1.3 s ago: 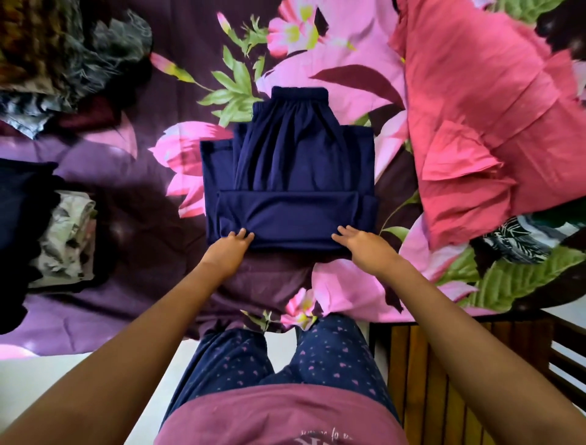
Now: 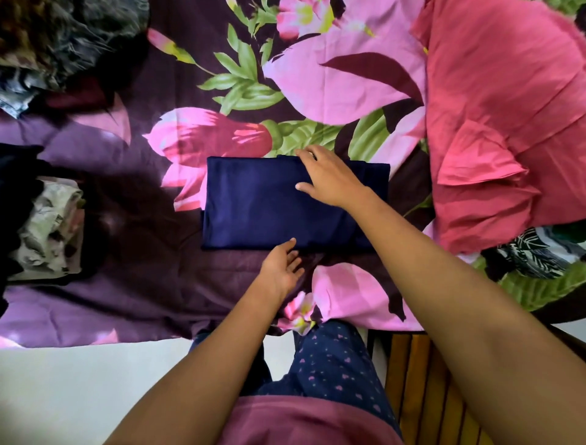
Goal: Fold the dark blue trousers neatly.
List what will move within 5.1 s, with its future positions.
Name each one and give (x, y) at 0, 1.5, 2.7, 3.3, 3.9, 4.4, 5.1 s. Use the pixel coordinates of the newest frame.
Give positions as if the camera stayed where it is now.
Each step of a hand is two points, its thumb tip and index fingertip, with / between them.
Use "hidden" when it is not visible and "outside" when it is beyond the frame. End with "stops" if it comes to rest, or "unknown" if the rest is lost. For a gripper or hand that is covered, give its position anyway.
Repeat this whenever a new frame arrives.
dark blue trousers: (293, 203) (283, 209) (287, 236) (290, 247) (291, 254) (294, 250) (294, 250)
left hand: (298, 242)/(297, 247) (258, 258)/(251, 264) (274, 263)/(257, 239) (305, 328)/(271, 284) (276, 328)/(266, 315) (279, 292)/(272, 269) (287, 274)/(282, 264)
right hand: (298, 185)/(300, 150) (310, 233)/(328, 231) (329, 313)/(326, 302) (313, 288)/(327, 282) (315, 294)/(321, 296) (330, 292)/(315, 284) (328, 255)/(320, 233)

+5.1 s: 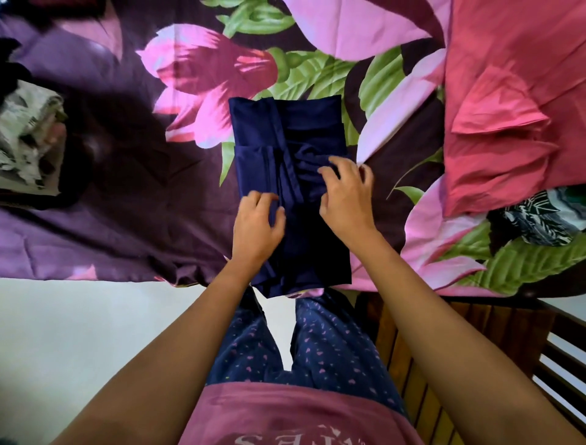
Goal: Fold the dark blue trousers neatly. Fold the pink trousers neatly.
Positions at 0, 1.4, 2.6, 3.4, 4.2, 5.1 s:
dark blue trousers: (293, 191) (296, 172) (238, 126) outside outside outside
pink garment: (516, 101) (516, 101) (516, 101) (516, 101) (516, 101) (469, 79)
left hand: (284, 215)/(278, 206) (276, 204)/(281, 206) (149, 84)/(148, 92) outside outside (527, 180)/(518, 155)
right hand: (329, 200)/(322, 176) (341, 231)/(327, 214) (226, 77)/(239, 58) outside outside (571, 202)/(569, 197)

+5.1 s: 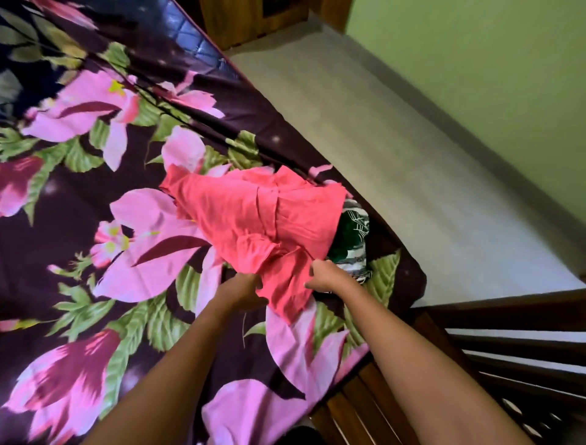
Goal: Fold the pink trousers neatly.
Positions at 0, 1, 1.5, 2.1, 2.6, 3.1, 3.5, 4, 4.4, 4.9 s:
pink garment: (264, 225) (242, 216) (150, 232) outside outside outside outside outside outside outside
left hand: (267, 298)/(260, 285) (251, 250)/(235, 233) outside unknown
right hand: (307, 282)/(313, 275) (246, 212)/(249, 214) outside/(8, 179) unknown

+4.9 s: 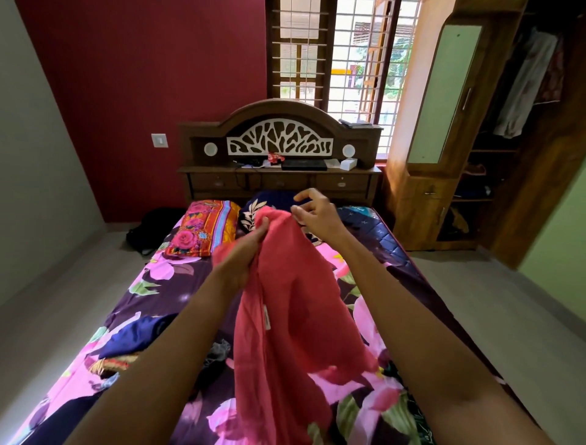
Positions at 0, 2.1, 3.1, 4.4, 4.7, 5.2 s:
pink garment: (293, 321) (256, 296) (286, 326) (284, 301) (273, 289) (274, 313)
left hand: (270, 216)/(287, 229) (171, 189)/(190, 188) (191, 271)/(183, 276) (297, 207)/(290, 214) (291, 205)/(286, 211) (250, 237)/(245, 233)
right hand: (298, 209)/(300, 203) (320, 240)/(302, 253) (385, 242)/(377, 236) (290, 240)/(288, 234) (294, 265)/(298, 251) (337, 238)/(344, 216)

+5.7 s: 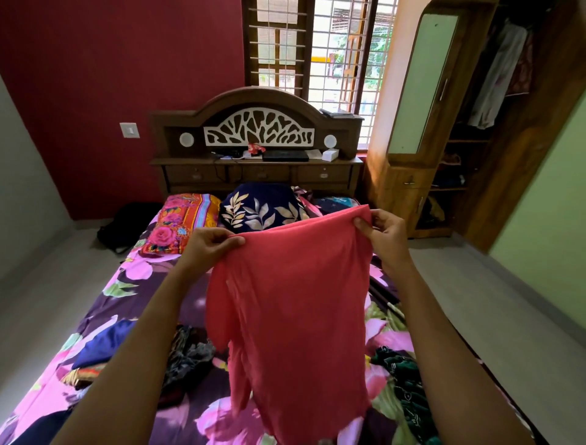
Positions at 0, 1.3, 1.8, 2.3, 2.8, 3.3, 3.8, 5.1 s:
pink garment: (298, 321) (279, 308) (284, 288) (296, 383) (296, 429) (292, 435) (292, 431) (294, 419)
left hand: (243, 239)/(243, 243) (238, 222)/(239, 220) (238, 298)/(240, 289) outside outside outside outside outside/(250, 441)
right hand: (355, 220)/(356, 216) (330, 225)/(330, 224) (338, 297)/(336, 295) outside outside outside outside (279, 434)/(281, 428)

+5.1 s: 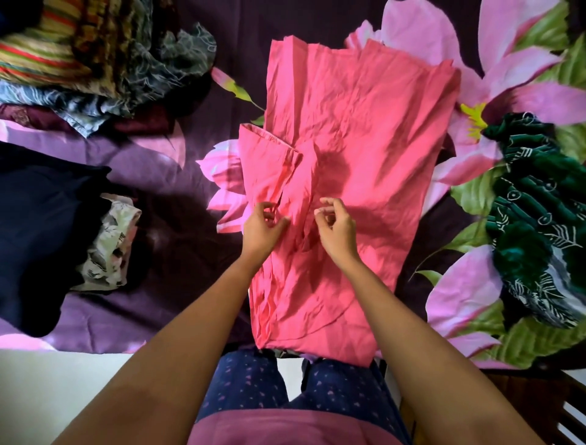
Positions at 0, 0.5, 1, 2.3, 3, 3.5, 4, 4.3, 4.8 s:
pink garment: (341, 197) (339, 196) (342, 197) (338, 195) (343, 196) (342, 197) (341, 203) (343, 209) (341, 203)
left hand: (289, 218)/(276, 206) (294, 189)/(304, 195) (316, 208)/(310, 204) (285, 221)/(266, 200) (314, 183)/(305, 192) (344, 270)/(344, 238) (312, 296)/(305, 280) (310, 289)/(288, 273) (283, 314)/(254, 296)
right hand: (316, 211)/(319, 202) (312, 183)/(314, 178) (364, 217)/(352, 221) (331, 240)/(345, 213) (334, 238)/(346, 214) (369, 262)/(370, 223) (371, 290)/(375, 263) (371, 276)/(364, 265) (325, 338)/(331, 306)

